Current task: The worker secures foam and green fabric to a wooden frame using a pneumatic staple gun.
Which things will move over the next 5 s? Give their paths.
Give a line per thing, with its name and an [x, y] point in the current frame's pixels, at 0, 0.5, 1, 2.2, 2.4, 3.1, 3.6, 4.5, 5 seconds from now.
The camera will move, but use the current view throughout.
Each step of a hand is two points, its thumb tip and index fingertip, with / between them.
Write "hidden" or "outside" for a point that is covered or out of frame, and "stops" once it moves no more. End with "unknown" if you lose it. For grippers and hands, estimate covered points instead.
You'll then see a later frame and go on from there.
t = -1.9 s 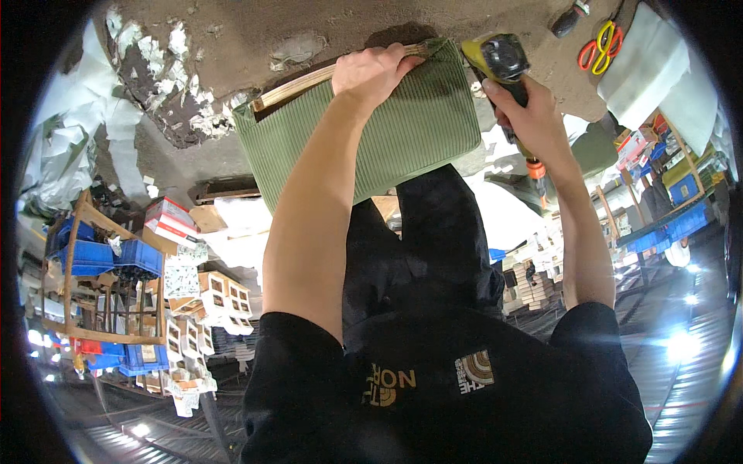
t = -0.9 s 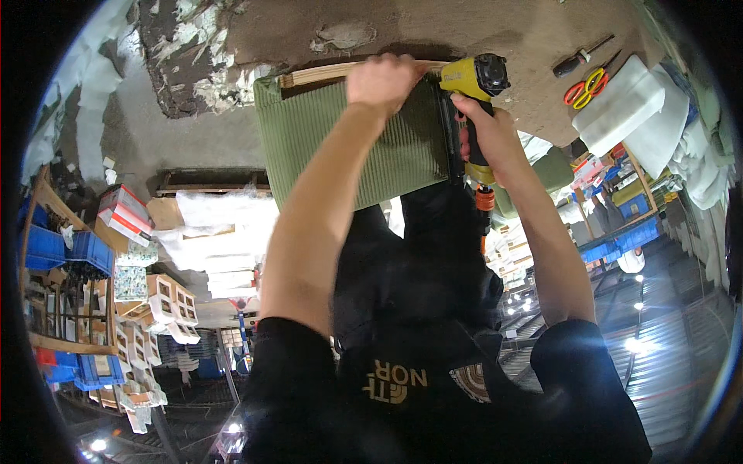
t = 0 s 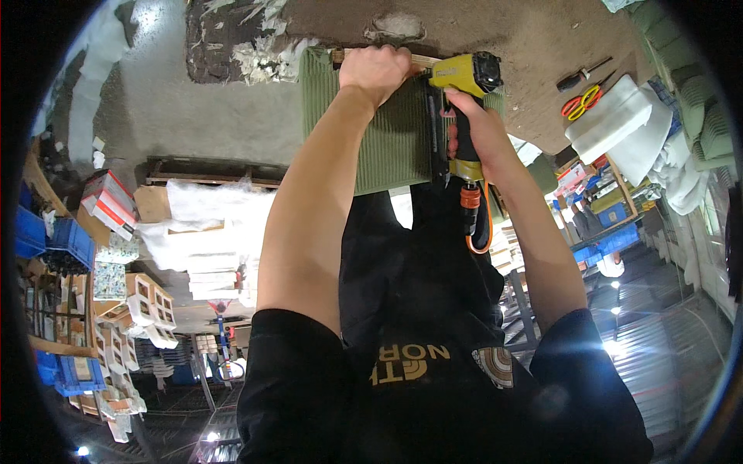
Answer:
green fabric-covered wooden cushion panel: [392, 125] [384, 129] [388, 126] [380, 120] [374, 120] [401, 112] [475, 80] [414, 2] [461, 105]
yellow and black pneumatic staple gun: [463, 102] [438, 103] [434, 102] [373, 95] [357, 96] [532, 89] [545, 104] [534, 59] [543, 64]
left hand: [417, 70]/[394, 63] [381, 58]/[355, 61] [375, 55]/[354, 60] [336, 65]/[308, 42] [306, 78]/[291, 68] [330, 158]/[292, 141] [393, 54]/[376, 28] [377, 59]/[411, 35] [425, 168]/[435, 155]
right hand: [449, 91]/[448, 116] [418, 97]/[425, 119] [418, 96]/[419, 117] [357, 89]/[364, 115] [342, 86]/[351, 115] [511, 88]/[520, 95] [537, 102]/[529, 105] [514, 70]/[537, 64] [468, 178]/[475, 146]

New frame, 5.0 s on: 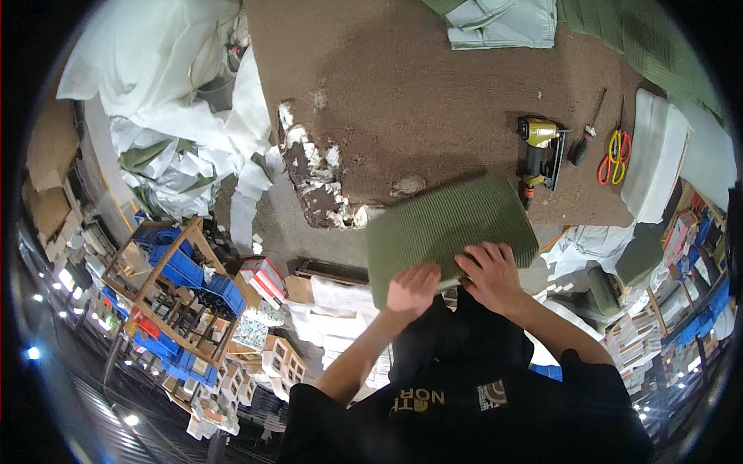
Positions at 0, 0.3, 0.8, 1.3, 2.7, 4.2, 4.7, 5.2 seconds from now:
green fabric-covered wooden cushion panel: [450, 230] [448, 242] [445, 251] [444, 249] [443, 246] [441, 221] [446, 218] [440, 226]
yellow and black pneumatic staple gun: [541, 148] [541, 148] [541, 148] [541, 148] [541, 148] [549, 182] [475, 290] [475, 292]
left hand: [431, 279]/[435, 270] [430, 289]/[432, 282] [452, 301]/[442, 291] [456, 298]/[452, 294] [469, 285]/[477, 257] [432, 255]/[421, 212] [440, 256]/[430, 216] [445, 265]/[437, 221]
right hand: [467, 282]/[460, 258] [472, 270]/[467, 264] [468, 295]/[465, 276] [475, 288]/[477, 285] [503, 257]/[513, 236] [536, 163]/[559, 135] [475, 306]/[479, 275] [473, 310]/[479, 286]

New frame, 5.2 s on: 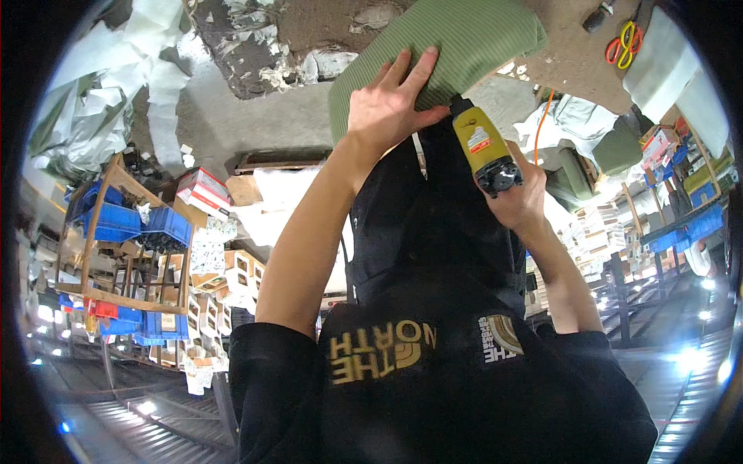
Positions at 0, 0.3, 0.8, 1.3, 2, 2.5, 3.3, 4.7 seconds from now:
green fabric-covered wooden cushion panel: [439, 58] [435, 61] [417, 67] [495, 94] [524, 104] [517, 96] [485, 97] [467, 82]
yellow and black pneumatic staple gun: [488, 151] [469, 165] [521, 132] [558, 126] [567, 146] [570, 139] [548, 117] [559, 162]
left hand: [444, 113]/[436, 50] [433, 125]/[441, 59] [323, 110]/[342, 101] [472, 163]/[408, 149] [526, 175]/[460, 166] [483, 169]/[434, 147] [432, 125]/[444, 108] [494, 194]/[476, 125]
right hand: [486, 174]/[494, 143] [471, 193]/[477, 156] [505, 157]/[527, 137] [533, 148]/[526, 154] [551, 176]/[547, 197] [541, 178]/[531, 184] [499, 184]/[490, 185] [556, 204]/[566, 175]

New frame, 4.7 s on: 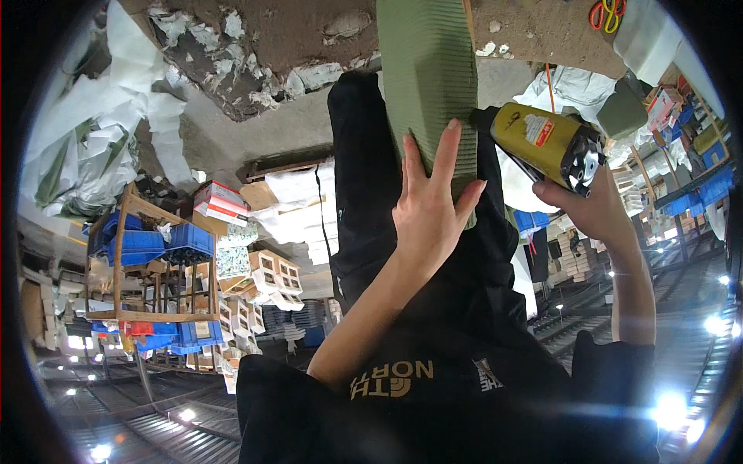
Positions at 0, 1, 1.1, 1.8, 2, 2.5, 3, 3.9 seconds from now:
green fabric-covered wooden cushion panel: [432, 87] [425, 98] [425, 98] [416, 118] [416, 111] [460, 22] outside outside
yellow and black pneumatic staple gun: [543, 145] [524, 256] [524, 256] [535, 207] [526, 196] [567, 152] [556, 130] [271, 323]
left hand: [477, 187]/[448, 126] [460, 227]/[453, 151] [457, 227]/[453, 152] [409, 200]/[382, 162] [443, 196]/[400, 150] [471, 118]/[438, 42] [433, 45]/outside [296, 303]/[273, 300]
right hand: [538, 191]/[548, 160] [530, 280]/[525, 238] [530, 282]/[524, 239] [518, 235]/[524, 205] [518, 224]/[521, 192] [554, 169]/[553, 176] [545, 137]/[545, 124] [303, 336]/[283, 330]

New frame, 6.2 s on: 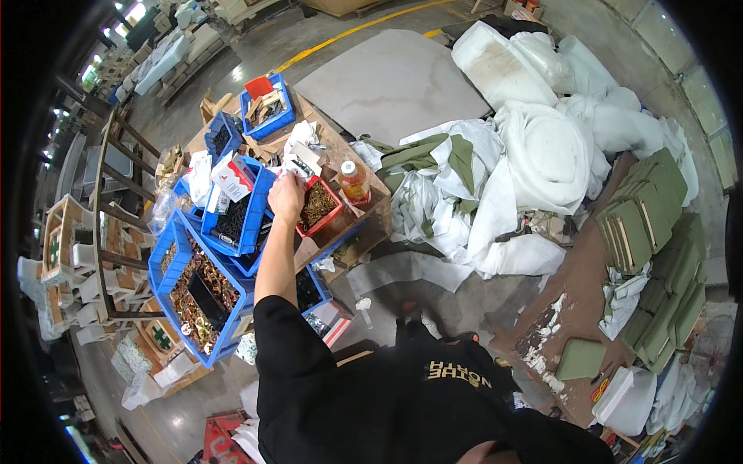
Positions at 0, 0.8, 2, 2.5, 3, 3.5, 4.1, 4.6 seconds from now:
yellow and black pneumatic staple gun: hidden [503, 381] [529, 434] [541, 448] outside outside [549, 441] [565, 400]
strip of metal staples: hidden [319, 156] [544, 389] hidden hidden hidden hidden hidden
left hand: [301, 180]/[295, 184] [303, 180]/[302, 176] [546, 392]/[545, 390] [567, 439]/[562, 437] outside outside [567, 392]/[569, 385] [575, 311]/[578, 301]
right hand: outside [501, 428]/[510, 423] [523, 435]/[520, 435] [553, 453]/[550, 452] outside outside [553, 436]/[549, 436] [562, 399]/[569, 403]

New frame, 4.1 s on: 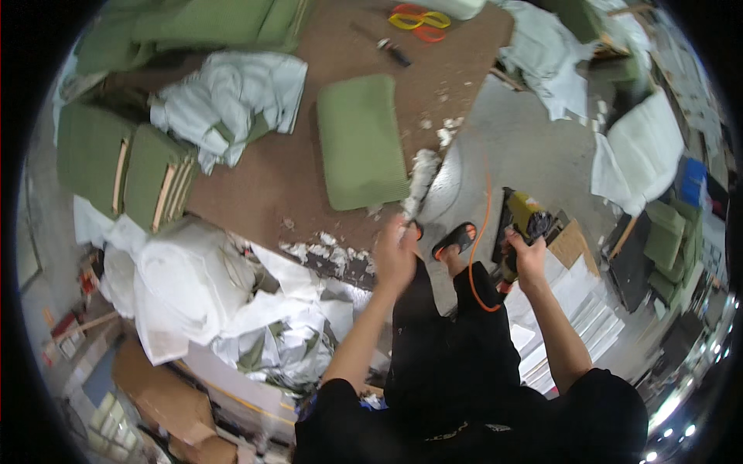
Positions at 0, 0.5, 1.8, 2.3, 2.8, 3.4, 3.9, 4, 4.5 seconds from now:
green fabric-covered wooden cushion panel: [361, 142] [361, 142] [362, 153] [361, 154] [349, 160] [314, 174] [318, 176] stops
yellow and black pneumatic staple gun: [520, 230] [441, 105] [427, 115] stops
left hand: [406, 236]/[394, 220] [285, 205]/[271, 199] [358, 189]/[342, 172] [346, 187]/[329, 173] [336, 203]/[327, 196] [324, 227]/[325, 212] [337, 221]/[325, 201] [341, 221]/[334, 201] [346, 220]/[338, 201]
right hand: [508, 230]/[509, 229] [440, 120]/[447, 98] [416, 181]/[416, 191] [408, 186]/[406, 196] [374, 207]/[379, 208] [329, 225]/[342, 231] [350, 226]/[361, 233] [353, 226]/[364, 232] [435, 154]/[442, 142]

